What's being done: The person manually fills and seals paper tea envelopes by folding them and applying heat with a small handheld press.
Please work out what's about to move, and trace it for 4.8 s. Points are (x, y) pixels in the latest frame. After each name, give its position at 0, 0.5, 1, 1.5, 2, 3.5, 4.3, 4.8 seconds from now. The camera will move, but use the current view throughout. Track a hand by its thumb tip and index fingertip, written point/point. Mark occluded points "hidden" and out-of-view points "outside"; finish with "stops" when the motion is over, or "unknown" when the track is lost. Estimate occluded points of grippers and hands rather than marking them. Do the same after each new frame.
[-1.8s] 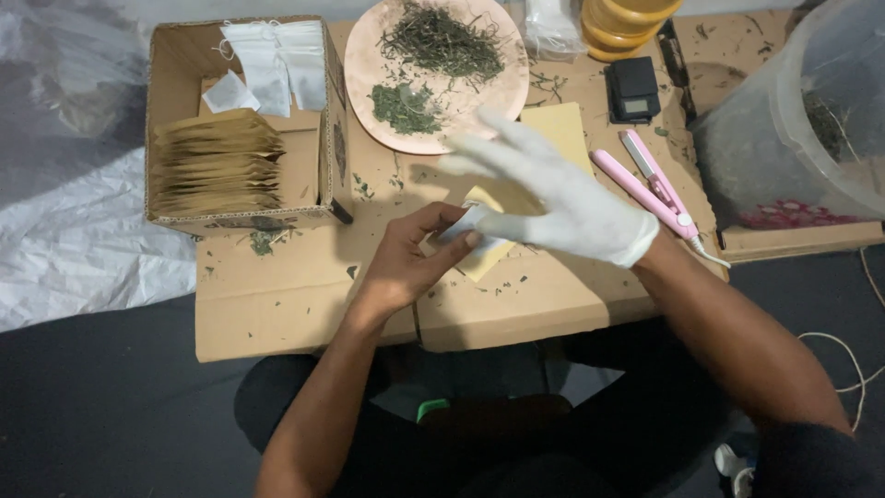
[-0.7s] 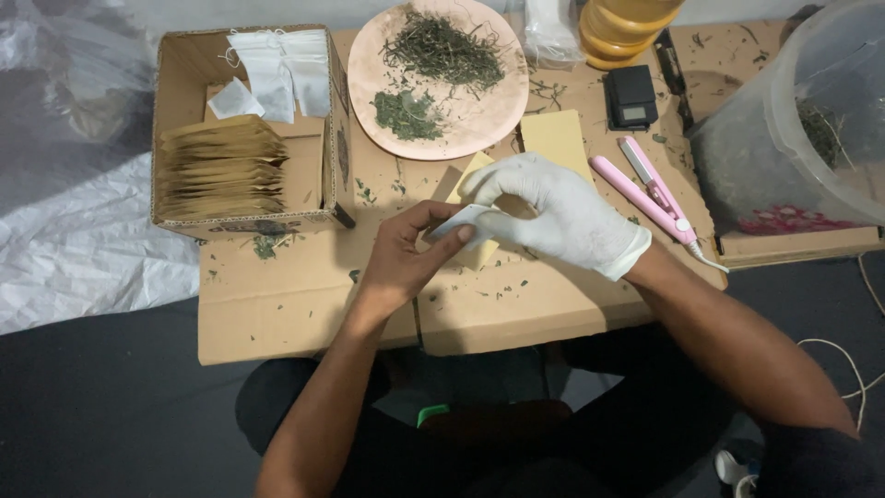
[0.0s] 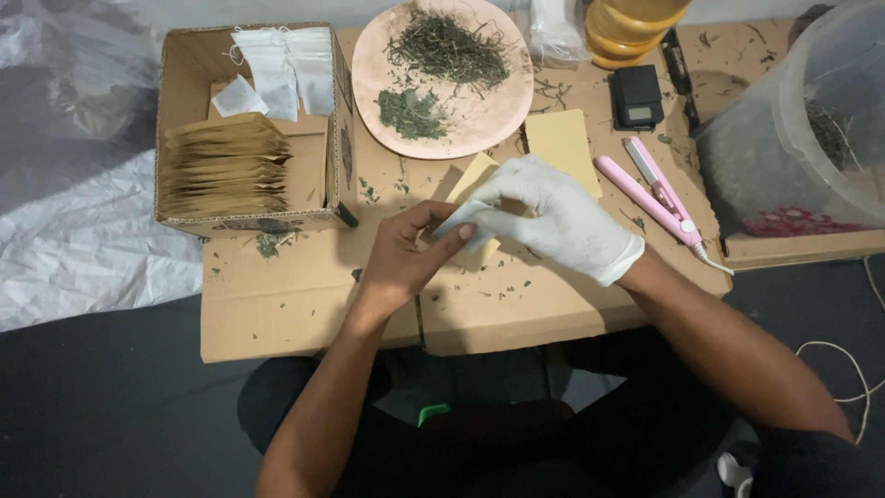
white tea bag: (466, 223) (464, 219) (460, 223) (469, 225) (467, 224) (560, 257) stops
left hand: (472, 227)/(471, 218) (464, 219)/(464, 208) (466, 221)/(463, 210) (468, 229)/(471, 213) (467, 226)/(468, 212) (449, 214)/(436, 235) (464, 214)/(461, 230) (466, 218)/(462, 230)
right hand: (473, 220)/(455, 200) (481, 212)/(464, 156) (481, 220)/(466, 217) (483, 214)/(473, 155) (475, 224)/(452, 169) (494, 222)/(492, 216) (470, 239)/(489, 243) (471, 232)/(482, 227)

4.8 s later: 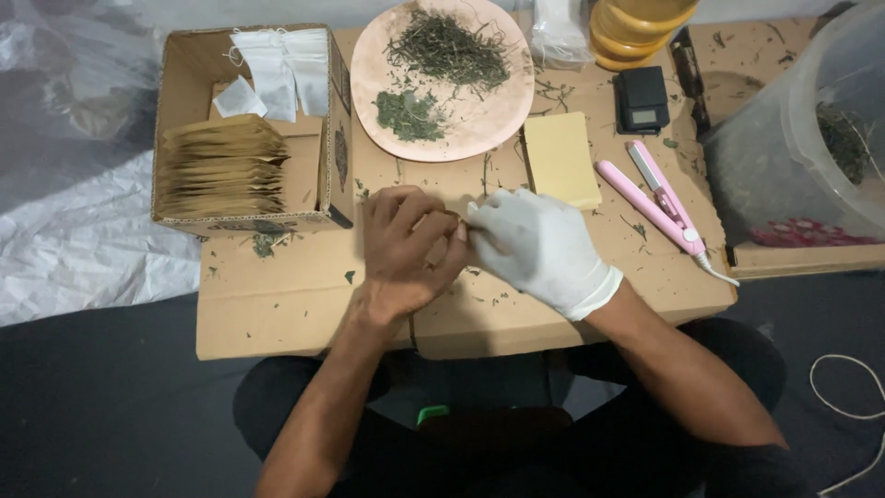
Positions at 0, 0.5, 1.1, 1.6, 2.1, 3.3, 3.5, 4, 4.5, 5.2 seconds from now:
white tea bag: (533, 274) (533, 274) (533, 274) (533, 274) (533, 274) (533, 274) (533, 274) (577, 196) (543, 201) (507, 197)
tan paper envelope: (451, 230) (469, 239) (476, 241) (479, 256) (479, 251) (493, 253) (488, 249) (473, 234) (481, 239) (463, 220)
left hand: (457, 223)/(452, 236) (474, 242)/(469, 244) (492, 273)/(498, 196) (504, 295)/(512, 203) (508, 284)/(504, 198) (516, 284)/(517, 218) (509, 279)/(511, 211) (493, 265)/(477, 183) (507, 274)/(479, 192) (494, 252)/(453, 169)
right hand: (465, 237)/(476, 232) (479, 242)/(500, 235) (497, 241)/(496, 245) (490, 265)/(506, 266) (495, 224)/(502, 242) (519, 243)/(485, 238) (513, 247)/(496, 237) (560, 189)/(552, 170) (532, 197)/(525, 181) (503, 196)/(485, 163)

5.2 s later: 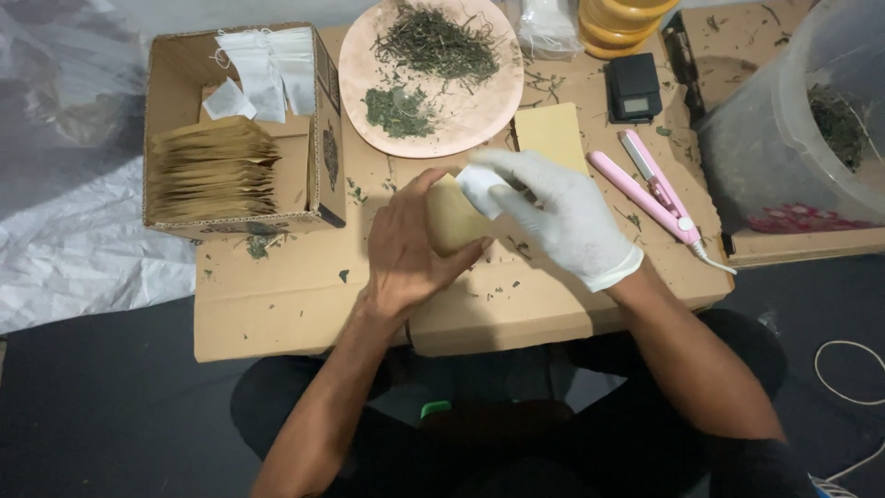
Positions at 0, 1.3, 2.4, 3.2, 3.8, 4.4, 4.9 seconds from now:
white tea bag: (481, 191) (463, 199) hidden hidden hidden hidden hidden
tan paper envelope: (452, 216) (443, 215) (449, 202) (456, 213) (441, 201) (450, 194) (462, 216)
left hand: (485, 247)/(441, 164) (475, 227)/(443, 179) (439, 217)/(447, 197) (460, 236)/(472, 201) (437, 209)/(450, 181) (452, 204)/(437, 196) (464, 209)/(460, 215)
right hand: (491, 190)/(471, 157) (468, 218)/(452, 203) (489, 205)/(469, 197) (469, 230)/(447, 228) (489, 207)/(480, 184) (446, 226)/(444, 205) (464, 237)/(472, 238)

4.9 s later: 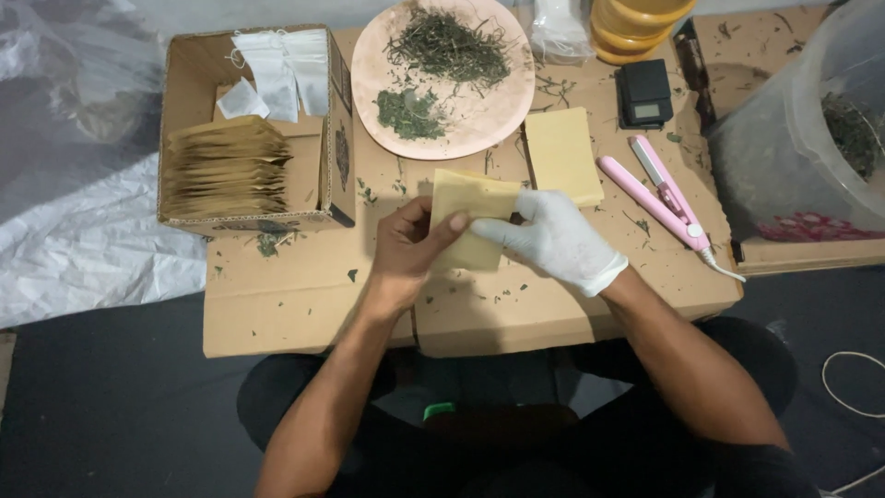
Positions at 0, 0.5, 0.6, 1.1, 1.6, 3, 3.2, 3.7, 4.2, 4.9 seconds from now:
tan paper envelope: (472, 219) (466, 238) (468, 240) (470, 227) (473, 232) (456, 237) (461, 213) (442, 196) stops
pink handheld heat press: (660, 198) (660, 198) (660, 198) (660, 198) (660, 198) (660, 198) (660, 198) (660, 198) (656, 192) (646, 176)
left hand: (475, 212)/(470, 217) (470, 212)/(468, 223) (470, 211)/(468, 223) (461, 216)/(456, 228) (468, 221)/(457, 242) (451, 202)/(449, 195) (468, 213)/(468, 211) (438, 206)/(438, 190) (433, 202)/(430, 192) (437, 204)/(436, 187)
right hand: (473, 240)/(481, 240) (476, 225)/(486, 244) (471, 218)/(483, 244) (469, 239)/(485, 252) (473, 229)/(480, 243) (481, 209)/(470, 190) (487, 195)/(479, 171) (622, 140)/(627, 108) (633, 214)/(677, 196) (631, 201)/(627, 158)

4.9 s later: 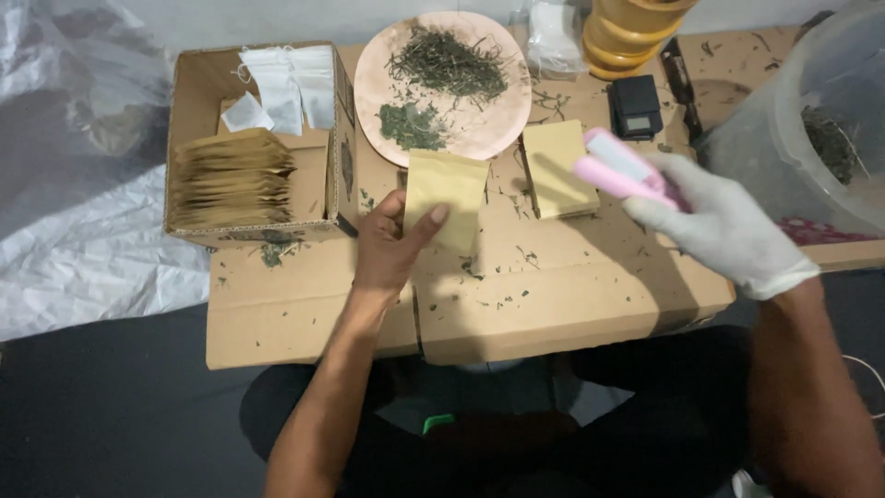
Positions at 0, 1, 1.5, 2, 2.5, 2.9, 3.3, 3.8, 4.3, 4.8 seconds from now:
tan paper envelope: (444, 202) (476, 220) (473, 223) (475, 224) (474, 224) (475, 211) (464, 224) (461, 227) stops
pink handheld heat press: (643, 183) (521, 198) (517, 197) (517, 198) (517, 199) (508, 208) (494, 219) (490, 221) stops
left hand: (443, 210)/(441, 194) (479, 225)/(472, 212) (479, 228)/(473, 212) (481, 229)/(475, 213) (478, 232)/(473, 216) (468, 233)/(439, 167) (451, 225)/(452, 187) (454, 221)/(455, 201) (460, 225)/(457, 202) (467, 225)/(460, 200)
right hand: (630, 207)/(624, 166) (507, 227)/(497, 181) (504, 221)/(497, 181) (504, 222)/(496, 186) (506, 221)/(497, 187) (501, 232)/(492, 195) (481, 236)/(475, 205) (476, 239)/(472, 212) stops

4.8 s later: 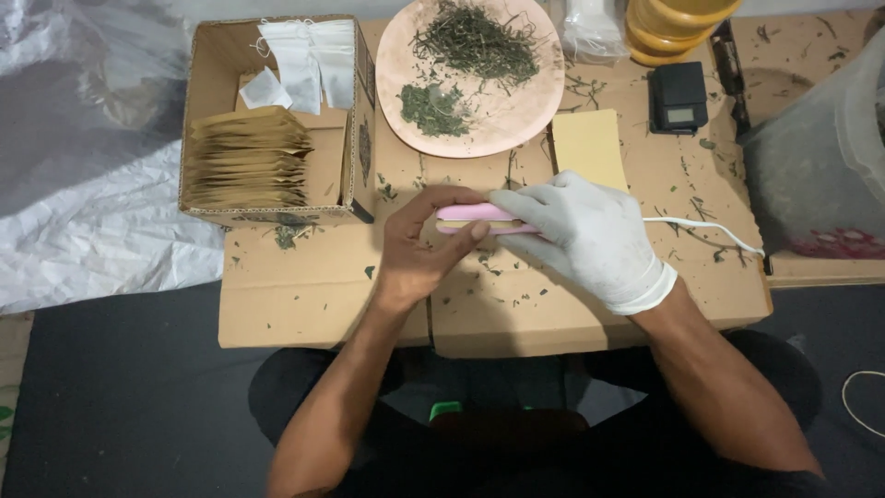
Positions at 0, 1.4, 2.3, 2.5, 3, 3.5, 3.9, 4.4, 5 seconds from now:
left hand: (488, 221)/(482, 194) (465, 206)/(468, 206) (459, 205)/(471, 208) (461, 207)/(471, 208) (478, 223)/(477, 204) (491, 233)/(477, 205) (468, 225)/(476, 198) (455, 225)/(470, 192) (477, 231)/(472, 204)

